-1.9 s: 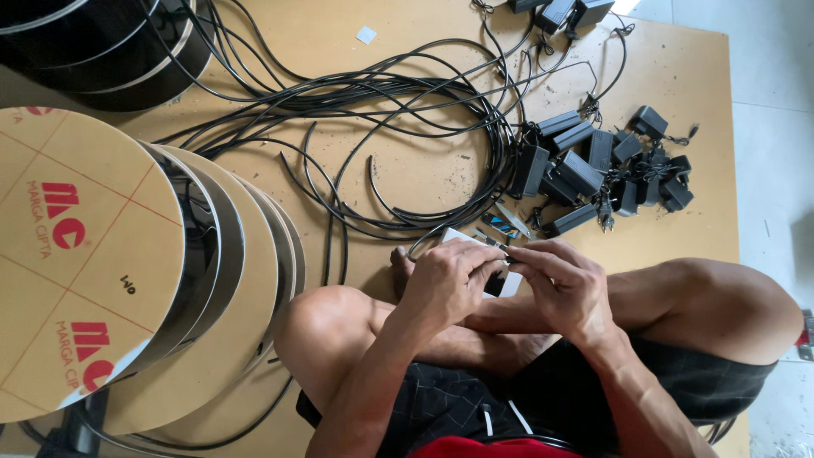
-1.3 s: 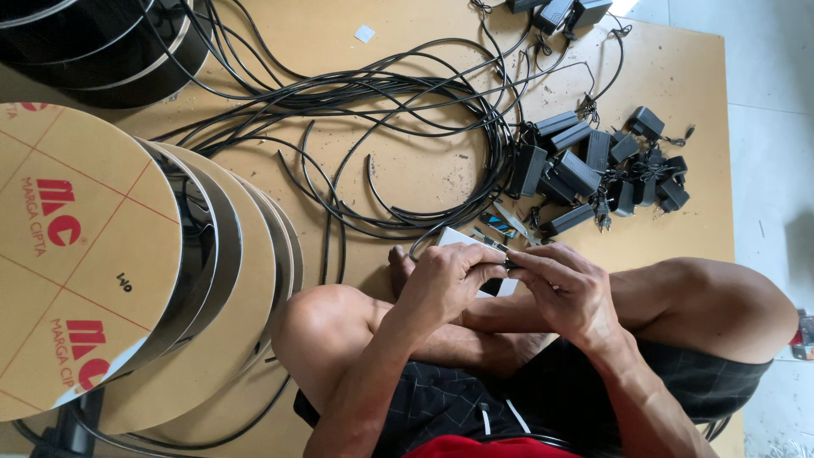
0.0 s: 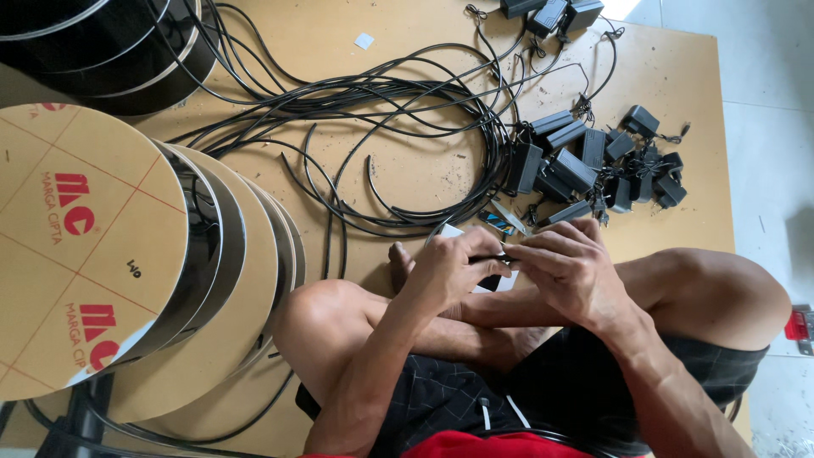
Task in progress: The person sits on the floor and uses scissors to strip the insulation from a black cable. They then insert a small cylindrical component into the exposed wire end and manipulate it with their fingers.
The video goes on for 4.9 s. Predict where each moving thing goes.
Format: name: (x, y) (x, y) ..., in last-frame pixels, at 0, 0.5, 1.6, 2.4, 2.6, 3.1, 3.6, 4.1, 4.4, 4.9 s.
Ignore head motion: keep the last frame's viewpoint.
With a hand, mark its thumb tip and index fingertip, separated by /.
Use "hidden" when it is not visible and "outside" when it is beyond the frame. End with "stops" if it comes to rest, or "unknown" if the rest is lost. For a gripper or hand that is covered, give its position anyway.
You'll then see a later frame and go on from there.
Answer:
black cable: (490, 258) (493, 253) (479, 224) (446, 209) (454, 214) (466, 207) (467, 195) (483, 202) (481, 201) (458, 203)
black power adapter with cord: (568, 212) (568, 212) hidden hidden (583, 209) (573, 194) (495, 211) (503, 225) (498, 227) (481, 221)
left hand: (505, 264)/(502, 249) (506, 263)/(505, 205) (481, 231)/(486, 222) (451, 214)/(456, 217) (468, 214)/(460, 238) (483, 199)/(495, 209) (493, 202)/(496, 193) (505, 205)/(511, 200) (505, 202)/(506, 204) (492, 199)/(490, 199)
right hand: (512, 262)/(509, 253) (518, 247)/(516, 246) (492, 223)/(494, 223) (542, 230)/(545, 229) (537, 221)/(539, 224) (557, 197)/(576, 200) (496, 220)/(508, 222) (522, 183)/(515, 181) (525, 189)/(521, 180) (537, 239)/(542, 239)

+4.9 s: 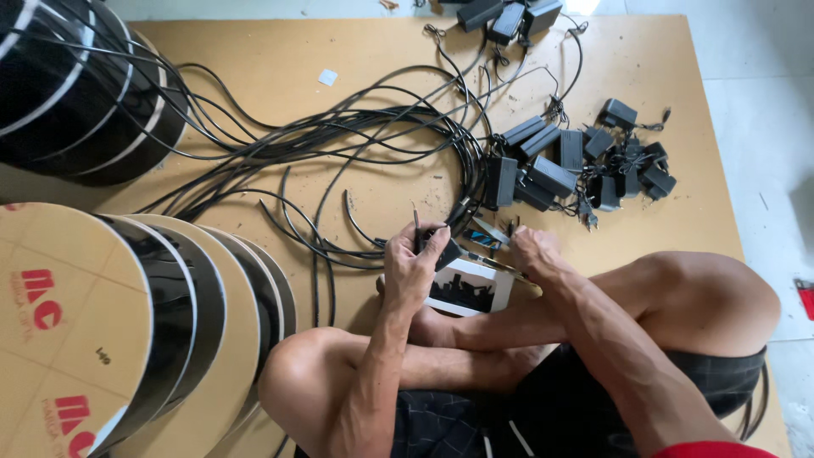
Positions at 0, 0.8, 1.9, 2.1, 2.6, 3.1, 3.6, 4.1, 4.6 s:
black cable: (417, 239) (428, 239) (458, 246) (459, 249) (449, 243) (445, 244) (441, 249) (436, 247) (430, 243)
black power adapter with cord: (445, 252) (444, 247) (470, 261) (475, 269) (469, 268) (477, 270) (479, 271) (475, 267) (464, 259)
scissors with black and red handles: (506, 242) (526, 289) (537, 284) (530, 254) (536, 188) (527, 192) (500, 223) (495, 219) (491, 232)
small barrel plug: hidden (485, 215) (423, 197) (412, 194) stops
left hand: (449, 231)/(449, 230) (460, 237)/(463, 236) (484, 253)/(489, 248) (486, 256)/(492, 249) (482, 246)/(486, 235) (471, 246)/(482, 237) (467, 246)/(485, 233) (462, 247)/(479, 232) (453, 243)/(465, 231)
right hand: (523, 250)/(528, 248) (526, 330)/(514, 288) (505, 292)/(511, 259) (490, 253)/(499, 223) (495, 230)/(514, 199) (482, 231)/(499, 191) (522, 249)/(524, 230) (511, 234)/(519, 237) (471, 245)/(462, 234)

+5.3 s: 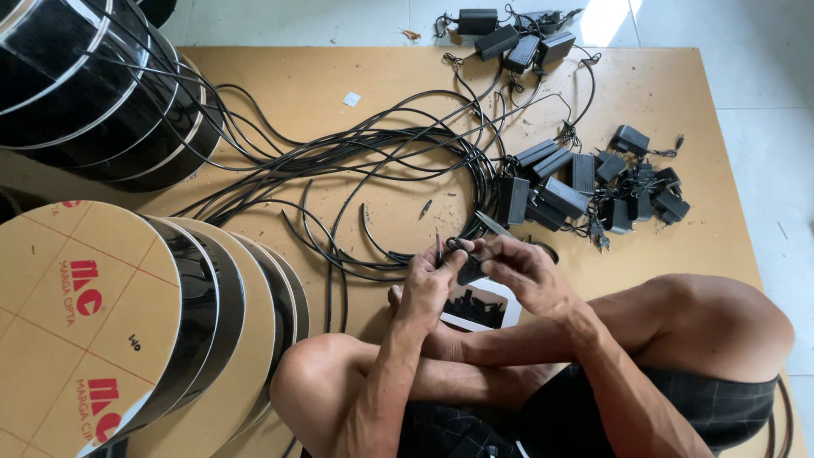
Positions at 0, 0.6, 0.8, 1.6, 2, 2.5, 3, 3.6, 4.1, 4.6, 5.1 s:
black cable: (439, 254) (435, 255) (428, 255) (441, 260) (428, 256) (434, 256) (439, 261) (434, 258) (423, 257) (423, 257) (432, 262)
black power adapter with cord: (468, 268) (468, 269) (465, 267) (460, 272) (449, 271) (447, 267) (444, 266) (440, 266) (430, 263) (428, 263) (438, 267)
left hand: (465, 251)/(473, 246) (463, 251)/(471, 245) (456, 243)/(465, 238) (481, 266)/(477, 259) (452, 246)/(457, 258) (457, 247)/(457, 270) (459, 249)/(460, 269) (453, 247)/(455, 252) (445, 246)/(448, 249) (447, 248)/(448, 251) (463, 264)/(461, 258)
right hand: (474, 266)/(471, 268) (476, 267)/(472, 265) (491, 261)/(486, 263) (502, 235)/(500, 230) (500, 260)/(489, 266) (480, 265)/(496, 216) (471, 257)/(463, 253) (483, 262)/(483, 258) (489, 262)/(488, 268) (494, 245)/(498, 254) (498, 236)/(499, 242)

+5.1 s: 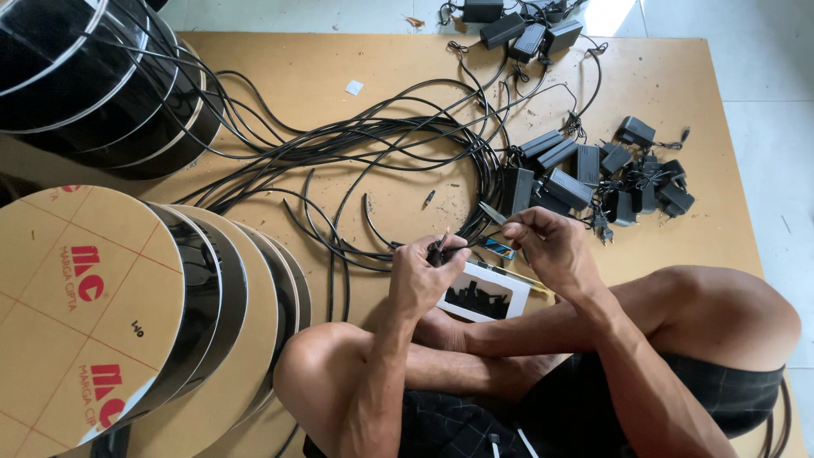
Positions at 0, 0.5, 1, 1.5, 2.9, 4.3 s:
black power adapter with cord: (444, 257) (433, 253) (434, 251) (433, 252) (429, 255) (427, 259)
left hand: (469, 255)/(467, 249) (454, 240)/(453, 240) (448, 237)/(449, 238) (447, 236)/(448, 235) (454, 243)/(444, 274) (443, 244)/(433, 277)
right hand: (505, 227)/(506, 232) (493, 245)/(497, 248) (489, 249)/(490, 253) (488, 239)/(495, 247) (506, 231)/(514, 246) (474, 236)/(477, 236)

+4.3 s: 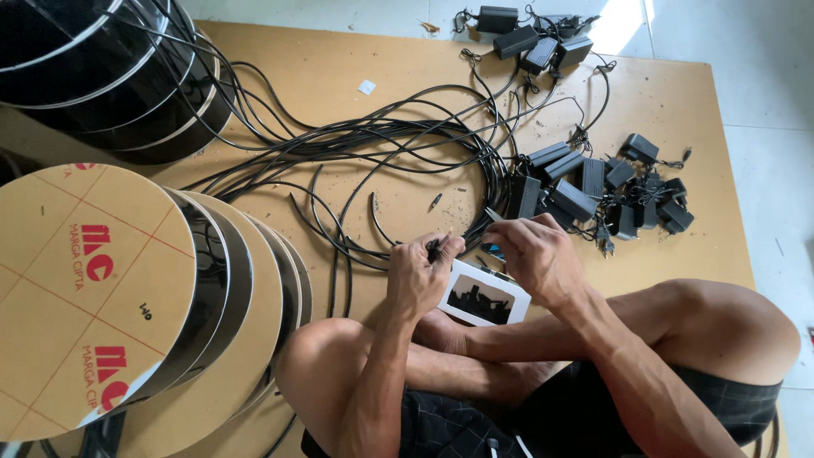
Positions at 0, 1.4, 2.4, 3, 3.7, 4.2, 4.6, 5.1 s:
black cable: (435, 249) (425, 245) (407, 238) (419, 245) stops
black power adapter with cord: (439, 256) (460, 245) (436, 267) (441, 272) stops
slim utility knife: (501, 274) (501, 274) (504, 274) (519, 242) (488, 248) stops
left hand: (456, 242)/(443, 274) (456, 232)/(458, 220) (438, 225)/(438, 218) (453, 237)/(450, 233) (458, 241)/(456, 239) (456, 239)/(455, 240) (457, 243)/(457, 242) (453, 246)/(453, 243)
right hand: (486, 236)/(489, 236) (451, 216)/(449, 218) (529, 276)/(525, 276) (526, 251)/(511, 232) (493, 258)/(485, 246) stops

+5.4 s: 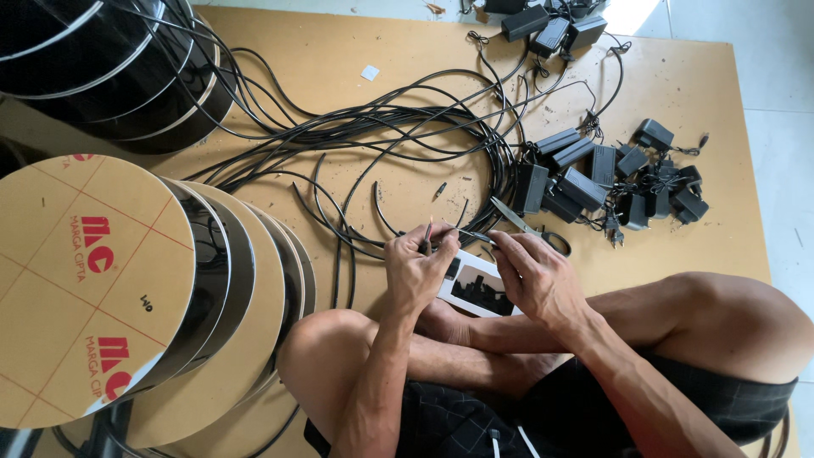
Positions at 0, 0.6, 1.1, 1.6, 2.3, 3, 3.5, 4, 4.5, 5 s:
black cable: (426, 243) (431, 244) (433, 247) (438, 249) (444, 254) (454, 256) (452, 258) (428, 269) (432, 248) (437, 253)
black power adapter with cord: (452, 268) (451, 270) (453, 266) (446, 260) (461, 272) (468, 278) (467, 281) (462, 273) (456, 264) (452, 263)
slim utility knife: (485, 238) (481, 235) (480, 236) (524, 212) (522, 257) (501, 258) (505, 257) (618, 187) (506, 260) (510, 264)
left hand: (457, 235)/(459, 233) (455, 234)/(466, 245) (454, 235)/(462, 250) (463, 236)/(470, 239) (474, 246)/(479, 245) (480, 247)/(484, 254) (480, 246)/(482, 257) (457, 260)/(465, 269) (465, 239)/(466, 237) (471, 244)/(474, 244)
right hand: (497, 249)/(487, 237) (491, 248)/(484, 233) (489, 246)/(483, 234) (488, 220)/(482, 221) (484, 242)/(478, 238) (489, 241)/(486, 243) (488, 241)/(484, 246) (604, 190)/(593, 180) (511, 254)/(515, 255) (489, 234)/(481, 209)

